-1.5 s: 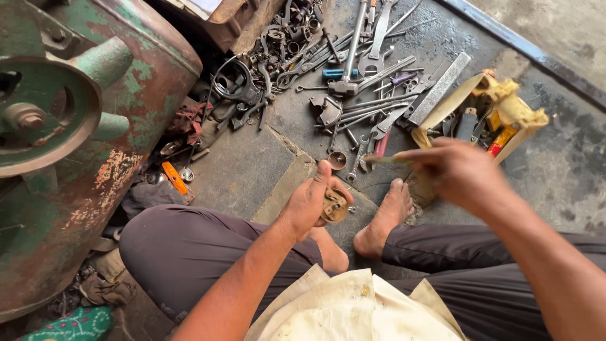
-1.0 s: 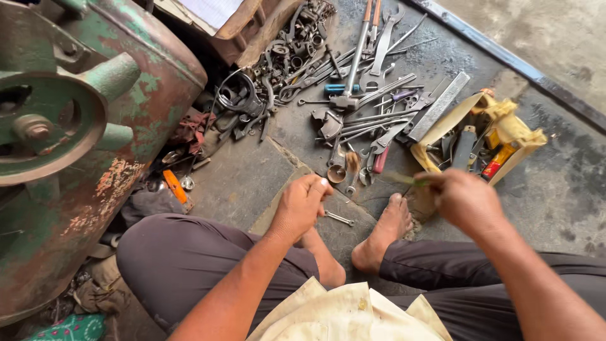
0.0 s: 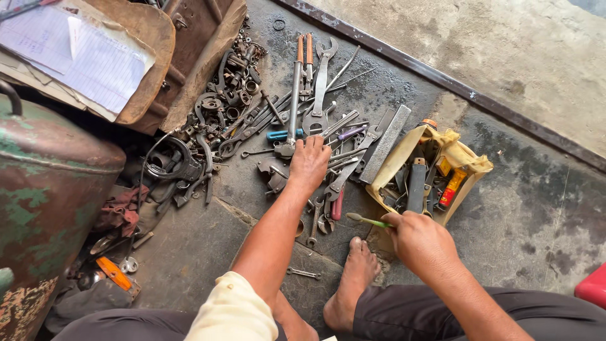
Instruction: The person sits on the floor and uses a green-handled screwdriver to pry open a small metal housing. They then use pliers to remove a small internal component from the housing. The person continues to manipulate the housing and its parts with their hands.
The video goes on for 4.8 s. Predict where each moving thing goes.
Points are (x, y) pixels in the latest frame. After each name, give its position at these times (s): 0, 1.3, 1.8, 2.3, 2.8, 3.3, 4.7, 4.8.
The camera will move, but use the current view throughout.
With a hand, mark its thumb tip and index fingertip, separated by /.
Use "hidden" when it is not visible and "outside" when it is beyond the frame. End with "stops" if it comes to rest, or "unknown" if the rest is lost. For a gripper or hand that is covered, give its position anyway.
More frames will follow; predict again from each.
green-handled brush: (371, 222) (357, 229) (365, 229) (325, 289) (315, 289) (327, 293) (347, 292) (345, 301)
rusty round bell housing: hidden (318, 147) (308, 205) (293, 295) (293, 287) (298, 288) (301, 289) (294, 283)
left hand: (322, 157)/(323, 149) (323, 157)/(310, 145) outside (268, 274)/(303, 263) (277, 274)/(302, 264) (283, 274)/(305, 266) (278, 277)/(307, 261) (275, 277)/(301, 259)
right hand: (390, 231)/(386, 220) (373, 237)/(372, 227) (385, 238)/(380, 227) (353, 306)/(345, 283) (344, 311)/(324, 286) (342, 306)/(325, 290) (362, 312)/(362, 289) (358, 320)/(362, 298)

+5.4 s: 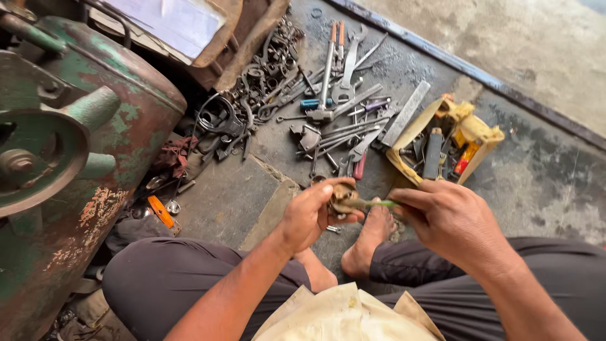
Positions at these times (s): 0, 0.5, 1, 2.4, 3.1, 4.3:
green-handled brush: (375, 203) (374, 199) (361, 200) (360, 198) (376, 209) (365, 213)
rusty round bell housing: (342, 200) (345, 212) (349, 206) (337, 204) (327, 193) (340, 210)
left hand: (326, 187)/(352, 185) (340, 227)/(360, 196) (343, 222)/(360, 195) (346, 213)/(352, 196) (337, 205)/(336, 184) (334, 198)/(351, 200)
right hand: (389, 210)/(388, 195) (393, 205)/(388, 188) (389, 203)/(384, 192) (384, 205)/(383, 192) (375, 222)/(376, 211) (387, 218)/(381, 203)

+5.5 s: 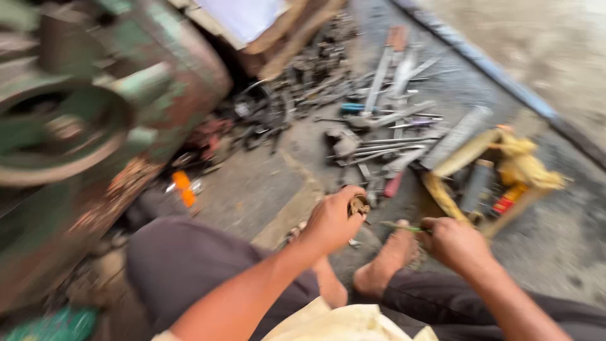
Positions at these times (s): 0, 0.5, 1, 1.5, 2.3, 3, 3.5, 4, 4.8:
green-handled brush: (405, 227) (410, 187) (398, 189) (388, 179) hidden hidden (403, 211) stops
rusty round bell housing: (358, 206) (339, 199) (326, 195) stops
chrome bicycle bell: hidden (159, 186) (159, 186) (158, 188) (239, 198) (334, 206) (325, 208) stops
left hand: (364, 214)/(363, 196) (324, 207)/(325, 197) (287, 177)/(288, 172) (178, 199)/(148, 183) (240, 217)/(250, 182) (340, 228)/(331, 180) (345, 220)/(343, 220) (344, 211)/(341, 218) (345, 215)/(343, 216)
right hand: (421, 234)/(426, 222) (424, 194)/(424, 193) (408, 199)/(411, 195) (390, 182)/(398, 184) (350, 179)/(351, 170) (360, 199)/(359, 206) (352, 203)/(353, 221) (353, 207)/(356, 221) (361, 207)/(360, 215)

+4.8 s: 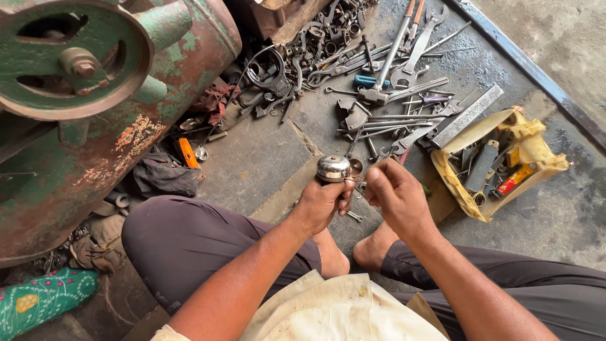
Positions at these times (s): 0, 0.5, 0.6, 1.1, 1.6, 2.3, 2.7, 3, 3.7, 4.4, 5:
chrome bicycle bell: (333, 170) (337, 170) (333, 167) (348, 181) (357, 178) (321, 142) (326, 148) (327, 156) (333, 180) (341, 199) (348, 212)
small steel spanner: (354, 216) (354, 216) (354, 216) (354, 216) (354, 216) (356, 183) (357, 158) (354, 185) (354, 196) (351, 199) (360, 212)
left hand: (352, 183)/(350, 184) (350, 185)/(356, 180) (347, 184)/(357, 184) (364, 200)/(363, 190) (365, 206)/(358, 158) (349, 157)/(326, 128) (355, 168)/(328, 132) (352, 167)/(324, 131) (352, 193)/(334, 161) (356, 205)/(339, 182) (360, 225)/(344, 197)
right hand: (371, 173)/(369, 183) (372, 177)/(366, 180) (371, 179)/(367, 177) (370, 177)/(366, 160) (362, 183)/(363, 165) (349, 213)/(348, 204) (365, 159)/(358, 156) (349, 178)/(349, 185) (348, 190)/(355, 202) (352, 204)/(360, 212) (362, 219)/(363, 218)

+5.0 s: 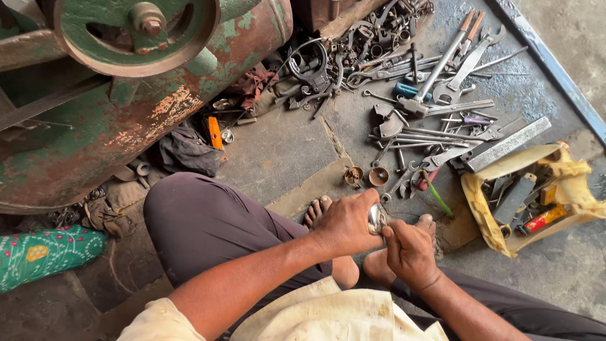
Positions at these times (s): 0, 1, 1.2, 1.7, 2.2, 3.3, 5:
chrome bicycle bell: (375, 219) (378, 217) (378, 229) (381, 239) (381, 244) (384, 176) (393, 171)
small steel spanner: (384, 221) (385, 222) (384, 236) (381, 246) (383, 250) (412, 197) (412, 197)
left hand: (384, 234)/(373, 202) (385, 239)/(385, 208) (384, 246)/(390, 220) (383, 251)/(389, 232) (379, 263)/(388, 241) (397, 189)/(386, 166) (413, 189)/(395, 159)
right hand: (387, 228)/(388, 228) (386, 222)/(388, 228) (387, 235)/(391, 252) (383, 251)/(390, 265) (383, 259)/(386, 265) (452, 149)/(465, 134) (504, 170)/(496, 164)

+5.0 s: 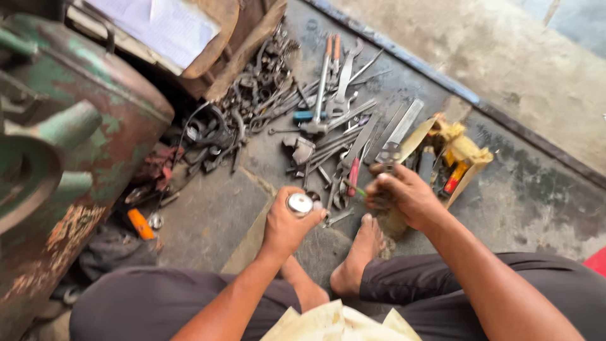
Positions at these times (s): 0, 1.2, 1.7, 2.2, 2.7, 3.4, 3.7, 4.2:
chrome bicycle bell: (299, 204) (309, 216) (310, 217) (313, 223) (316, 233) (305, 227) (303, 226) (303, 237)
flat multi-hole wrench: (385, 163) (336, 212) (316, 207) (311, 216) (311, 214) (301, 212) (301, 211) (298, 226)
left hand: (322, 212)/(298, 192) (330, 231)/(308, 202) (327, 223)/(303, 198) (337, 240)/(314, 206) (295, 212)/(323, 220) (281, 207)/(301, 208) (278, 204)/(299, 208) (291, 199)/(307, 218)
right hand: (382, 164)/(378, 159) (343, 207)/(334, 196) (327, 210)/(321, 201) (324, 215)/(319, 206) (323, 217)/(319, 210) (318, 218)/(317, 212) (314, 222)/(310, 215) (317, 228)/(307, 218)

